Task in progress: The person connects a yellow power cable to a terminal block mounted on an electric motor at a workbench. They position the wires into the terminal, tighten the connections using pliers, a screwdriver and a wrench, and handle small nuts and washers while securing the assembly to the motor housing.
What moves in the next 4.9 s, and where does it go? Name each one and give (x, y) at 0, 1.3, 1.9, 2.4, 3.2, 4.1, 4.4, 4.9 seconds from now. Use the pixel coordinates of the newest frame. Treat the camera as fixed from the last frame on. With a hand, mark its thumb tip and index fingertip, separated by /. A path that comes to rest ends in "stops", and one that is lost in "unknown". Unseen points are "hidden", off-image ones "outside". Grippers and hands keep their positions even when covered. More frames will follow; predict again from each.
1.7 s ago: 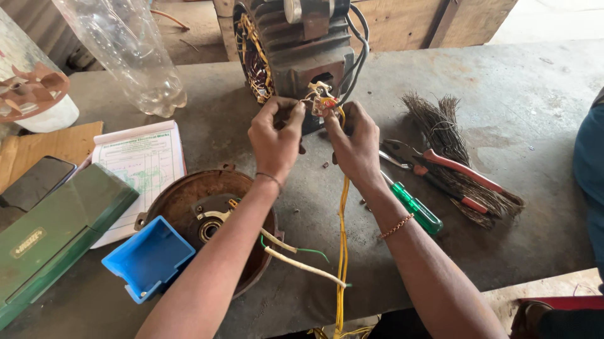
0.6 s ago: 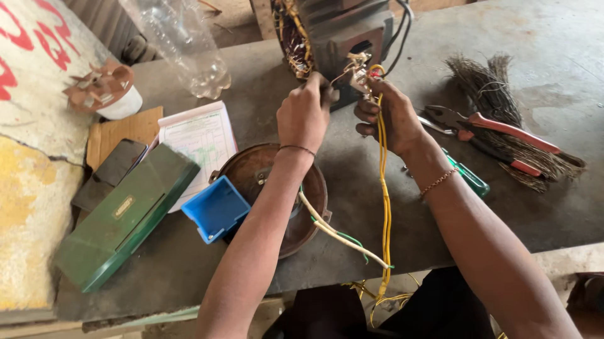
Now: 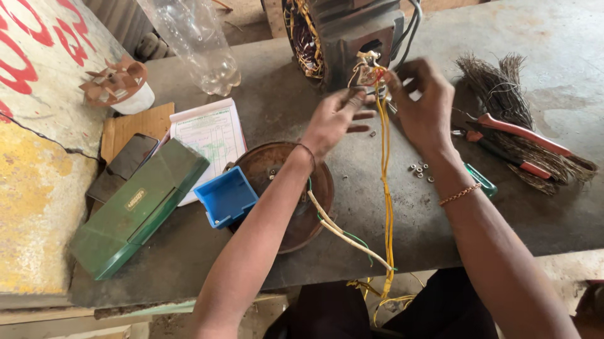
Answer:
white terminal block: (368, 75) (368, 77) (366, 78) (366, 76) (354, 73) (358, 71) (359, 72) (360, 77)
yellow power cable: (388, 193) (381, 195) (385, 196) (383, 197) (372, 193) (376, 190) (380, 193) (341, 189)
left hand: (360, 89)/(368, 90) (366, 81)/(366, 78) (361, 77)/(373, 72) (371, 79)/(361, 76) (364, 72)/(347, 66) (361, 78)/(350, 67) (362, 78)/(348, 76) (347, 71)/(355, 81)
right hand: (389, 75)/(403, 73) (409, 69)/(418, 53) (392, 62)/(357, 59) (366, 61)/(362, 52) (368, 66)/(355, 55) (368, 66)/(367, 49) (368, 63)/(371, 51) (367, 59)/(370, 53)

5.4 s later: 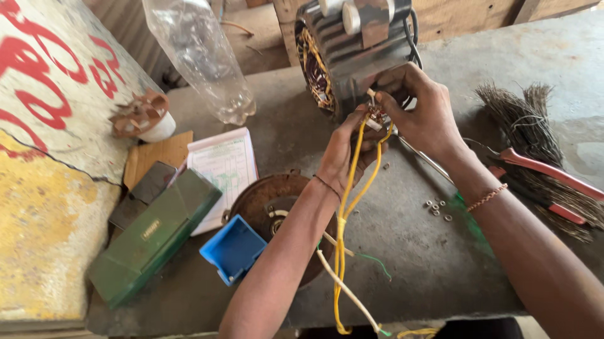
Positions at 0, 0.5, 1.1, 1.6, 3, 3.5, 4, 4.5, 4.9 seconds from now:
white terminal block: (375, 117) (375, 109) (361, 114) (360, 114) (369, 117) (368, 116) (363, 114) (369, 119) (368, 120)
yellow power cable: (341, 226) (388, 231) (384, 231) (388, 230) (388, 229) (392, 233) (390, 231) (396, 234) (397, 244)
left hand: (362, 108)/(375, 115) (366, 115)/(366, 115) (363, 115)/(355, 108) (365, 123)/(354, 114) (358, 137)/(360, 113) (359, 137)/(357, 109) (365, 120)/(354, 105) (366, 129)/(360, 106) (368, 129)/(364, 113)
right hand: (381, 96)/(385, 87) (385, 105)/(373, 89) (379, 115)/(369, 95) (373, 108)/(372, 99) (377, 104)/(377, 98) (378, 110)/(378, 107) (375, 105)/(377, 102) (378, 118)/(369, 104) (379, 118)/(370, 103)

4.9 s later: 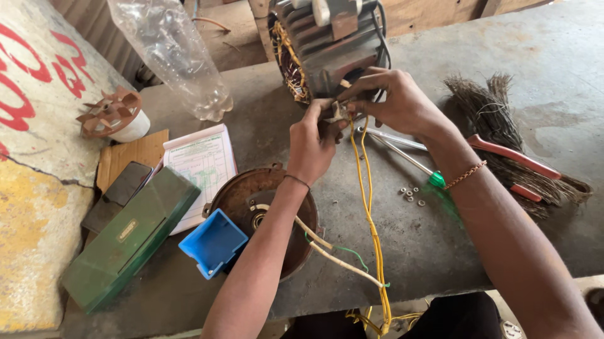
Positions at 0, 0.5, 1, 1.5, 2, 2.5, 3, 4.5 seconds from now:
left hand: (341, 120)/(337, 104) (335, 121)/(334, 102) (339, 131)/(327, 121) (341, 127)/(339, 101) (347, 129)/(343, 99) (350, 130)/(346, 103) (351, 136)/(344, 101) (333, 114)/(342, 112)
right hand: (351, 109)/(341, 95) (351, 106)/(348, 97) (355, 106)/(354, 91) (351, 128)/(348, 113) (352, 117)/(354, 107) (358, 125)/(354, 117) (352, 125)/(353, 112) (382, 96)/(381, 93)

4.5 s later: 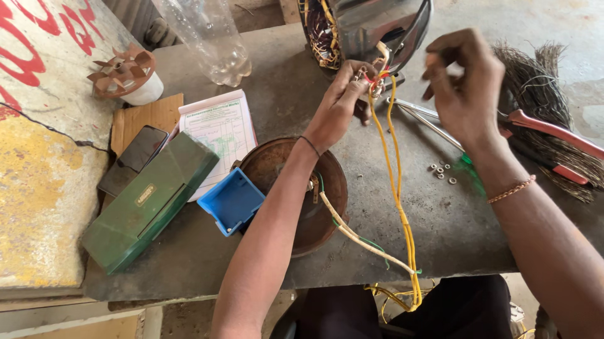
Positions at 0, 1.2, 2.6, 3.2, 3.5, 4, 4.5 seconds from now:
white terminal block: (371, 82) (366, 85) (335, 80) (352, 77) (368, 72) (362, 72) (360, 76)
yellow power cable: (401, 212) (422, 198) (338, 113) (425, 233) (437, 178) (404, 196) (402, 205)
left hand: (366, 79)/(375, 78) (360, 82)/(360, 75) (350, 62)/(349, 57) (370, 88)/(357, 71) (375, 87)/(370, 56) (364, 85)/(366, 61) (355, 83)/(362, 61)
right hand: (425, 59)/(423, 56) (392, 96)/(392, 84) (375, 99)/(384, 79) (408, 88)/(420, 60) (410, 63)/(427, 36) (377, 80)/(389, 51) (401, 75)/(414, 53)

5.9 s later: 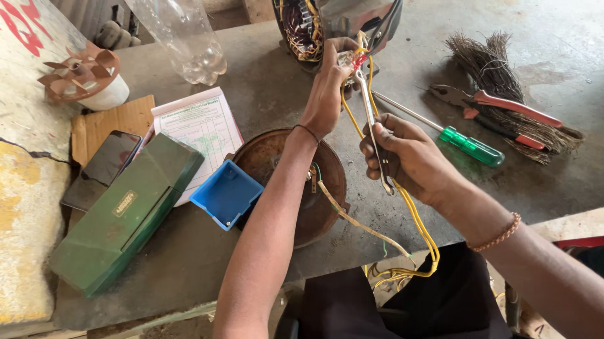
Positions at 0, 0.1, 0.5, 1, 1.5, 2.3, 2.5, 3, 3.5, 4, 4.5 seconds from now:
white terminal block: (351, 62) (351, 60) (356, 62) (350, 61) (352, 64) (352, 62) (352, 61) (354, 65) (370, 62) stops
yellow power cable: (404, 196) (410, 204) (416, 212) (428, 180) (405, 176) (406, 176) (406, 176) (408, 182) (415, 184) (411, 179) (407, 180)
silver wrench: (374, 132) (372, 132) (368, 131) (382, 115) (404, 48) (554, 16) (502, 119) (427, 110) (403, 118) (395, 101) (419, 103)
left hand: (345, 65)/(355, 49) (343, 63)/(355, 48) (340, 57)/(360, 46) (330, 54)/(351, 45) (333, 53)/(356, 46) (333, 54)/(355, 44) (334, 54)/(356, 43) (340, 54)/(358, 46) (359, 57)/(362, 43) (350, 48)/(362, 47) (358, 55)/(365, 42)
right hand: (377, 123)/(370, 130) (377, 125)/(370, 131) (376, 125)/(369, 131) (384, 120)/(383, 138) (423, 42)/(412, 41) (490, 52)/(478, 59) (505, 111)/(464, 117) (428, 127)/(423, 105) (401, 115)/(391, 98) (401, 109)/(391, 79) (420, 111)/(412, 77)

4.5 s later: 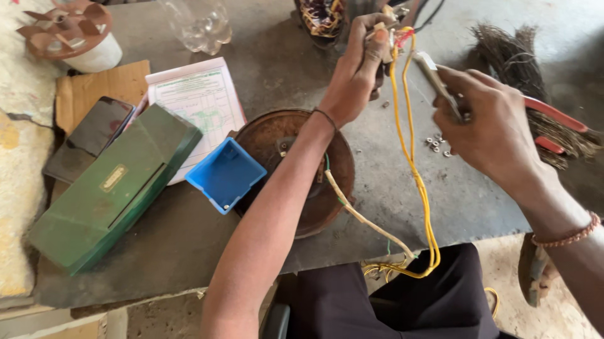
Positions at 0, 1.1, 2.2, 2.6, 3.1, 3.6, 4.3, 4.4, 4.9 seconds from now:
white terminal block: (391, 40) (393, 33) (373, 45) (378, 39) (379, 45) (382, 44) (382, 49) (384, 50) (387, 45)
yellow power cable: (417, 176) (421, 175) (401, 174) (411, 179) stops
silver wrench: (444, 94) (472, 75) (482, 122) stops
left hand: (380, 35)/(389, 21) (373, 27)/(390, 18) (364, 39)/(372, 34) (361, 33)/(378, 25) (367, 33)/(379, 30) stops
right hand: (441, 103)/(436, 65) (469, 99)/(476, 46) (398, 58)/(405, 50) (398, 62)/(401, 41) (399, 59)/(402, 50) stops

